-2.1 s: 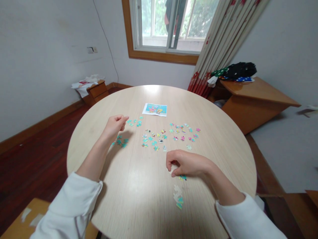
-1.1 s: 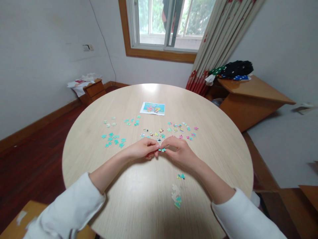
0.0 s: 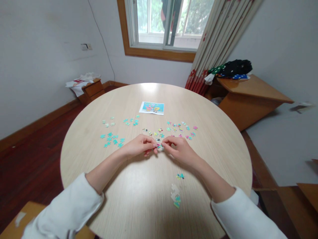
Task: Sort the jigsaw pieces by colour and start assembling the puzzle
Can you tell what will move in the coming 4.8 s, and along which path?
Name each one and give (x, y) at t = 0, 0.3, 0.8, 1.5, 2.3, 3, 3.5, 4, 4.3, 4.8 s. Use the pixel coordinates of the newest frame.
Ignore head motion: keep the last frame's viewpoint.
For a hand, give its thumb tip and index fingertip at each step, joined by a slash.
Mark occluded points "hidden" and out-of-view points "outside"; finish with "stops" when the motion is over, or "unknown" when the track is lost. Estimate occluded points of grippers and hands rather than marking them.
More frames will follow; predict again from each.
pink and teal jigsaw piece: (160, 147) (160, 151) (162, 148) (190, 126) (186, 132) (187, 133) (187, 133) (187, 133) hidden hidden
teal, yellow and black jigsaw piece: (180, 176) (180, 176) (180, 176) (180, 176) (180, 176) (180, 176) (176, 170) (166, 158) (167, 142) (165, 142)
left hand: (159, 146)/(157, 153) (160, 148)/(156, 157) (161, 150)/(154, 156) (158, 145)/(152, 153) (159, 147)/(152, 153) (161, 150)/(153, 154) (147, 127)/(142, 134) (142, 123)/(137, 129) stops
right hand: (162, 144)/(161, 148) (161, 147)/(162, 152) (159, 145)/(159, 148) (188, 123)/(189, 125) (186, 132)/(186, 132) (182, 181)/(178, 174) (178, 174)/(176, 173) (169, 160)/(165, 160) (167, 140)/(166, 141) (165, 141)/(165, 142)

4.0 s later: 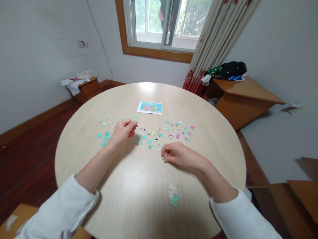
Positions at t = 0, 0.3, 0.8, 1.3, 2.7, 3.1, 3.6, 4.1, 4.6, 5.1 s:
teal, yellow and black jigsaw piece: (163, 157) (165, 141) (162, 141) (162, 140) hidden hidden hidden hidden hidden hidden
teal jigsaw piece with beige back: (172, 187) (172, 187) (172, 187) (172, 187) (163, 169) (158, 169) (154, 155) (150, 149) (109, 123) (113, 133)
left hand: (140, 122)/(135, 129) (140, 122)/(136, 129) (139, 122)/(134, 129) (139, 122)/(132, 129) (152, 136)/(144, 142) (153, 138)/(145, 145) (158, 152)/(152, 158) (152, 145)/(148, 148) (110, 121)/(107, 124) (116, 132)/(110, 134)
right hand: (167, 159)/(163, 159) (165, 140)/(164, 141) (163, 141)/(162, 141) (163, 141)/(162, 141) (158, 180)/(156, 172) (155, 174)/(155, 175) (154, 159)/(156, 165) (161, 151)/(157, 152) (159, 150)/(157, 152) (158, 152)/(156, 153)

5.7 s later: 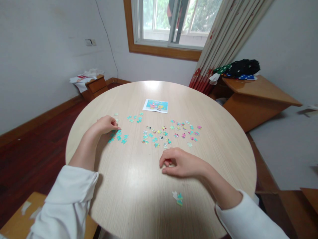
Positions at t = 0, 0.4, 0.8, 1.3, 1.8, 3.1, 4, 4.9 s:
green and teal jigsaw piece: (180, 199) (180, 199) (172, 190) (166, 185) (166, 178) (167, 138) (164, 141) (134, 113)
teal jigsaw piece with beige back: (175, 195) (175, 195) (168, 180) hidden hidden (168, 178) stops
left hand: (120, 130)/(114, 130) (121, 131)/(114, 131) (123, 124)/(115, 128) (126, 120)/(120, 126) (131, 119)/(124, 125) (148, 128)/(143, 135) (162, 141)/(160, 145) (134, 114)/(130, 114)
right hand: (165, 171)/(162, 170) (174, 197)/(164, 186) (169, 181)/(168, 186) (168, 189)/(163, 181) (166, 180)/(166, 180) (168, 139)/(168, 138) (163, 141)/(166, 140) (167, 185)/(162, 175)

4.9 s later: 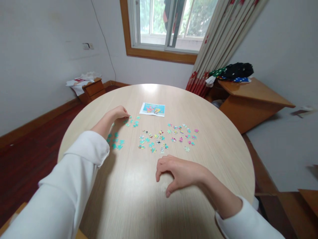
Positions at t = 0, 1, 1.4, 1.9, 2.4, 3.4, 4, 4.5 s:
teal jigsaw piece with beige back: (164, 187) (153, 163) (150, 156) (148, 159) (147, 158) (154, 149) (140, 133) (113, 125)
left hand: (130, 118)/(126, 118) (156, 153)/(147, 159) (145, 135)/(137, 142) (146, 136)/(138, 143) (147, 137)/(139, 144) (154, 150)/(151, 154) (139, 130)/(135, 136) (113, 122)/(109, 127)
right hand: (164, 195)/(158, 183) (161, 175)/(163, 177) (152, 162)/(149, 157) (146, 163)/(148, 161) (147, 159)/(150, 163) (156, 147)/(158, 154) (159, 145)/(161, 153) (158, 147)/(160, 155)

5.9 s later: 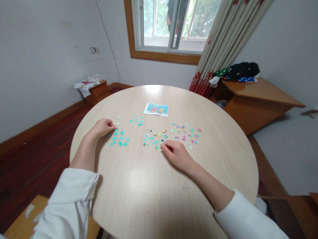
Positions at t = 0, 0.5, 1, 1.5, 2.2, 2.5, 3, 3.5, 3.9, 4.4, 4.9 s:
cluster of pale green jigsaw pieces: (115, 122) (115, 122) (115, 122) (115, 122) (118, 118) (120, 115) stops
left hand: (118, 129)/(113, 130) (119, 122)/(116, 118) (127, 123)/(122, 120) (119, 131)/(120, 131) (128, 119)/(122, 115) (130, 115)/(124, 112) (147, 122)/(141, 115) (147, 116)/(142, 112) (150, 124)/(146, 114) (174, 141)/(166, 129) (172, 141)/(165, 130)
right hand: (162, 145)/(166, 154) (161, 146)/(165, 154) (161, 147)/(165, 155) (161, 148)/(166, 157) (160, 149)/(166, 158) (162, 148)/(167, 157) (162, 148)/(167, 157) (166, 142)/(170, 151) (189, 128)/(186, 125) (171, 136)/(171, 126) (176, 128)/(177, 121)

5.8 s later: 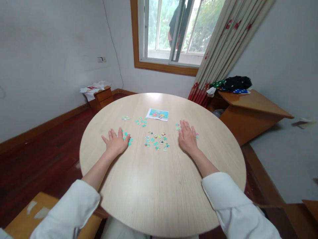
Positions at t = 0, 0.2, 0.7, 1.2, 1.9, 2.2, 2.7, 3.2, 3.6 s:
left hand: (129, 134)/(120, 128) (132, 135)/(124, 128) (152, 139)/(147, 129) (161, 135)/(158, 129) (165, 143)/(164, 133) unknown
right hand: (181, 131)/(180, 121) (170, 137)/(170, 127) (155, 138)/(157, 128) (160, 136)/(159, 129) (182, 128)/(187, 125) (179, 129)/(183, 124) (179, 129)/(183, 123) (177, 129)/(179, 123) (181, 124)/(186, 133)

